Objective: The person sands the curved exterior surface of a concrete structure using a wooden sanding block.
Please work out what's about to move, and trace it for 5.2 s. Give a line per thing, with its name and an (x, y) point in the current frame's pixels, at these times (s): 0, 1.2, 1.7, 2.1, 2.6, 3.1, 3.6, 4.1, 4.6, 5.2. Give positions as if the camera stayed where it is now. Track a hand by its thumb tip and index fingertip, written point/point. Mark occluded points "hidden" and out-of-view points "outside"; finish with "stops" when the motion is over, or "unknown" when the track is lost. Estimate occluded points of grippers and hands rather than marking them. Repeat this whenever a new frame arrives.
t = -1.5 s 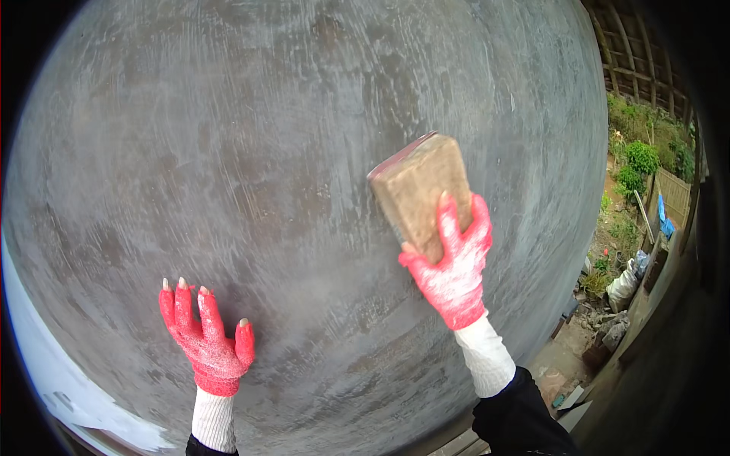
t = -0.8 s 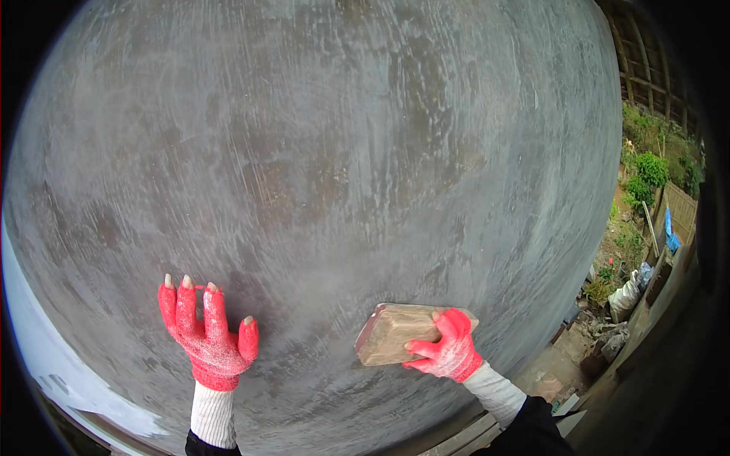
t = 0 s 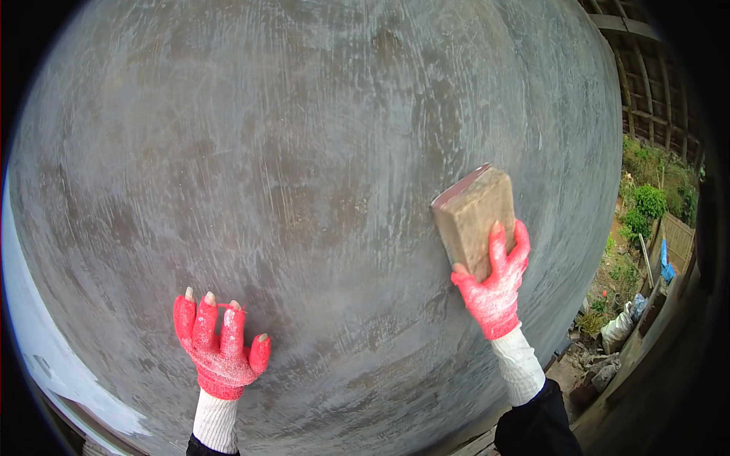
wooden sanding block: (476, 220) (497, 263) (496, 257) (514, 259) (517, 181) (470, 104) (467, 73) (244, 166) (105, 95) (185, 287)
left hand: (257, 333)/(230, 299) (262, 333)/(237, 301) (261, 330)/(238, 294) (268, 331)/(246, 299) (278, 328)/(261, 298) (240, 318)/(215, 290) (249, 324)/(228, 299) (235, 350)/(223, 335) (224, 434)/(207, 424) (206, 454)/(188, 440)
right hand: (454, 271)/(494, 225) (471, 300)/(507, 261) (466, 298)/(507, 255) (493, 287)/(532, 251) (500, 205)/(534, 158) (469, 145)/(486, 74) (463, 100)/(482, 36) (288, 220)/(207, 166) (107, 135)/(85, 87) (226, 337)/(159, 301)

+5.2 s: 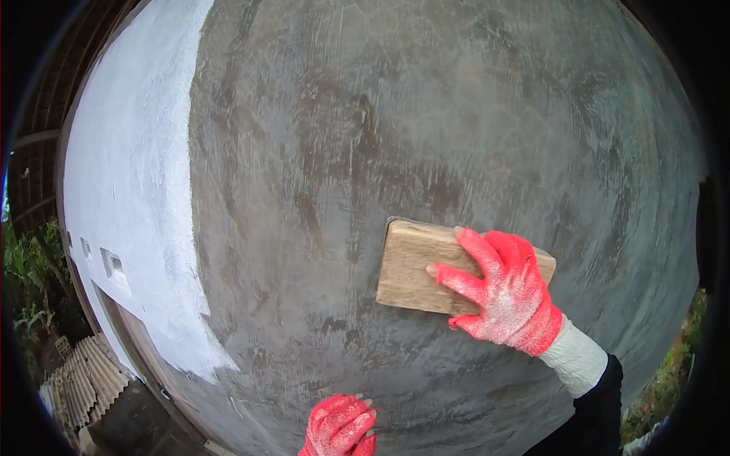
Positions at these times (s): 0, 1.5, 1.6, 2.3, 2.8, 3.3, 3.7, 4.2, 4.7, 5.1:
wooden sanding block: (459, 269) (416, 367) (446, 383) (509, 285) (456, 247) (447, 187) (446, 187) (497, 112) (526, 11) (398, 13)
left hand: (364, 430)/(372, 412) (348, 444)/(351, 426) (334, 448)/(337, 430) outside/(322, 439) outside/(338, 446) (256, 417)/(259, 400) (250, 389)/(252, 371) (292, 335)/(271, 299) (337, 327)/(319, 290) (335, 330)/(316, 295)
right hand: (463, 321)/(436, 272) (407, 396)/(392, 372) (438, 408)/(437, 390) (471, 329)/(512, 285) (429, 294)/(457, 240) (431, 226)/(462, 158) (438, 248)/(462, 177) (481, 127)/(510, 67) outside (386, 22)/outside

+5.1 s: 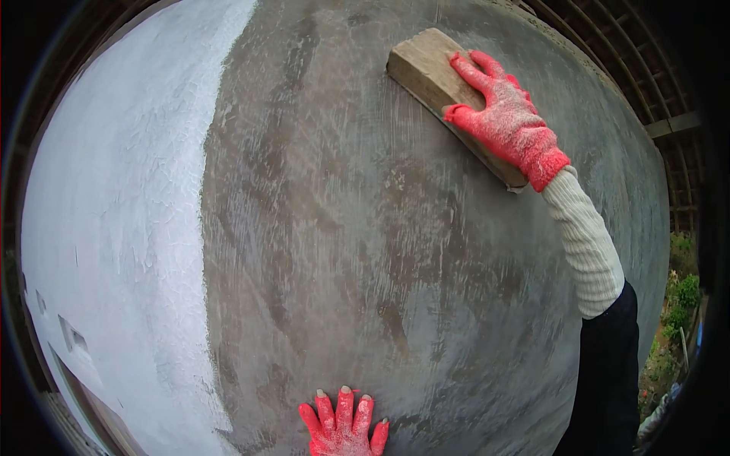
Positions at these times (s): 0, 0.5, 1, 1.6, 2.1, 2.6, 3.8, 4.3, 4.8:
wooden sanding block: (456, 100) (401, 377) (351, 441) (436, 419) (400, 448) outside (386, 439) (455, 410) (514, 397)
left hand: (386, 423)/(363, 394) outside outside outside outside outside outside outside outside
right hand: (447, 108)/(457, 57) (414, 416)/(384, 377) outside/(323, 444) (420, 452)/(446, 425) outside outside outside/(386, 449) (429, 444)/(469, 416) (485, 433)/(527, 403)

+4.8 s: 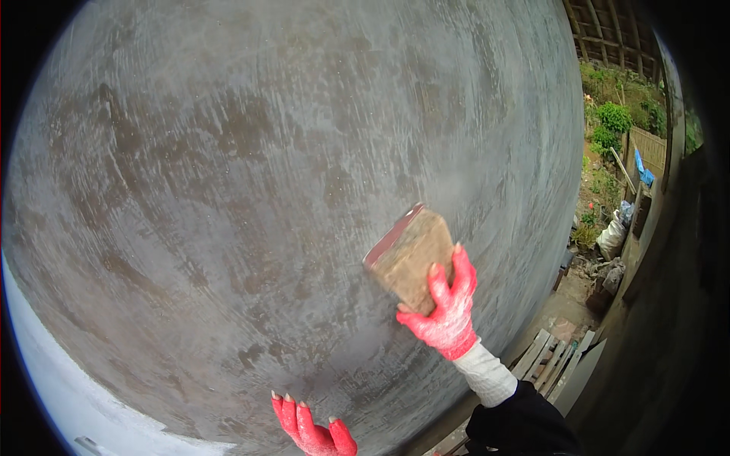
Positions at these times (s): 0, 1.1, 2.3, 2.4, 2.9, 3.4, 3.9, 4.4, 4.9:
wooden sanding block: (412, 259) (465, 275) (531, 146) (519, 116) (510, 115) (496, 139) (488, 202) (510, 151) (498, 40)
left hand: (331, 417)/(297, 400) (377, 318)/(358, 306) (385, 317)/(353, 307) (382, 319)/(349, 311) (392, 310)/(369, 304) (523, 195)/(535, 147) (480, 242)/(506, 187) (507, 184)/(529, 146) (497, 76)/(505, 32)
right hand: (400, 311)/(429, 266) (466, 303)/(480, 272) (512, 168)/(540, 130) (504, 152)/(532, 108) (501, 150)/(524, 105) (506, 177)/(512, 126) (536, 160)/(541, 129) (530, 148)/(535, 127) (529, 157)/(533, 135)

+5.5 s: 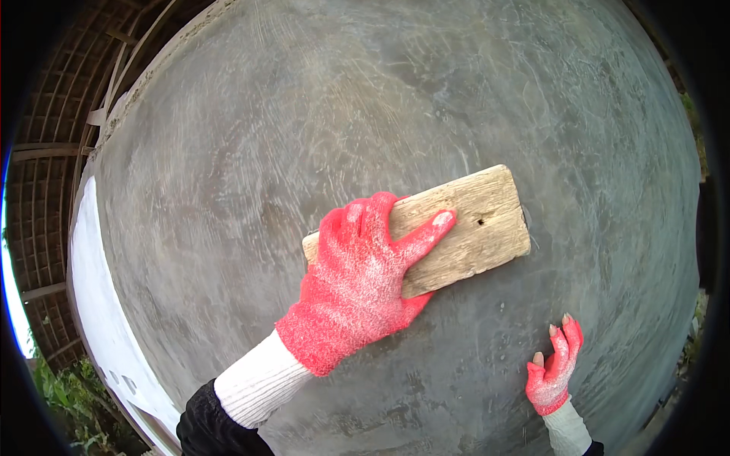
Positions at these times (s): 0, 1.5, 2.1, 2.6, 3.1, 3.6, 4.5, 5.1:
wooden sanding block: (424, 237) (467, 395) (503, 357) (494, 363) (473, 365) (483, 359) (499, 346) (411, 378)
left hand: (421, 272)/(433, 191) outside/(223, 455) (252, 449)/(242, 433) (256, 404)/(231, 389) stops
right hand: (540, 359)/(551, 329) (444, 429)/(464, 408) (465, 379)/(511, 348) (453, 385)/(499, 355) (443, 389)/(479, 361) (449, 381)/(485, 350) (462, 377)/(505, 340) (424, 421)/(414, 396)

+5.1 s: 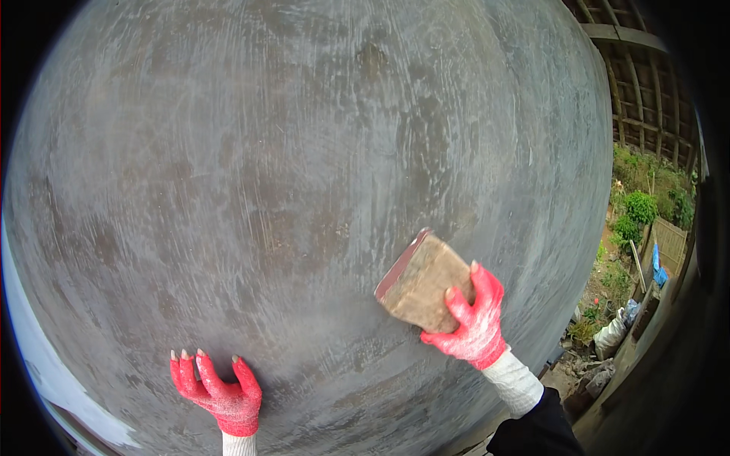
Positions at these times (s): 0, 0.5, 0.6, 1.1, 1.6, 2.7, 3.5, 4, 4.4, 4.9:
wooden sanding block: (427, 285) (434, 342) (458, 291) (401, 193) (353, 36) (145, 94) (175, 91) (271, 163) (315, 334) (326, 377)
left hand: (227, 361)/(195, 349) (228, 365)/(197, 355) (229, 365)/(199, 353) (234, 364)/(204, 353) (233, 367)/(198, 359) outside outside outside outside outside
right hand: (432, 334)/(452, 297) (440, 360)/(441, 334) (461, 321)/(479, 280) (433, 233)/(406, 163) (385, 65)/outside (168, 131)/(142, 55) (173, 147)/(166, 59) (254, 217)/(270, 128) (313, 375)/(313, 345) (324, 405)/(327, 383)

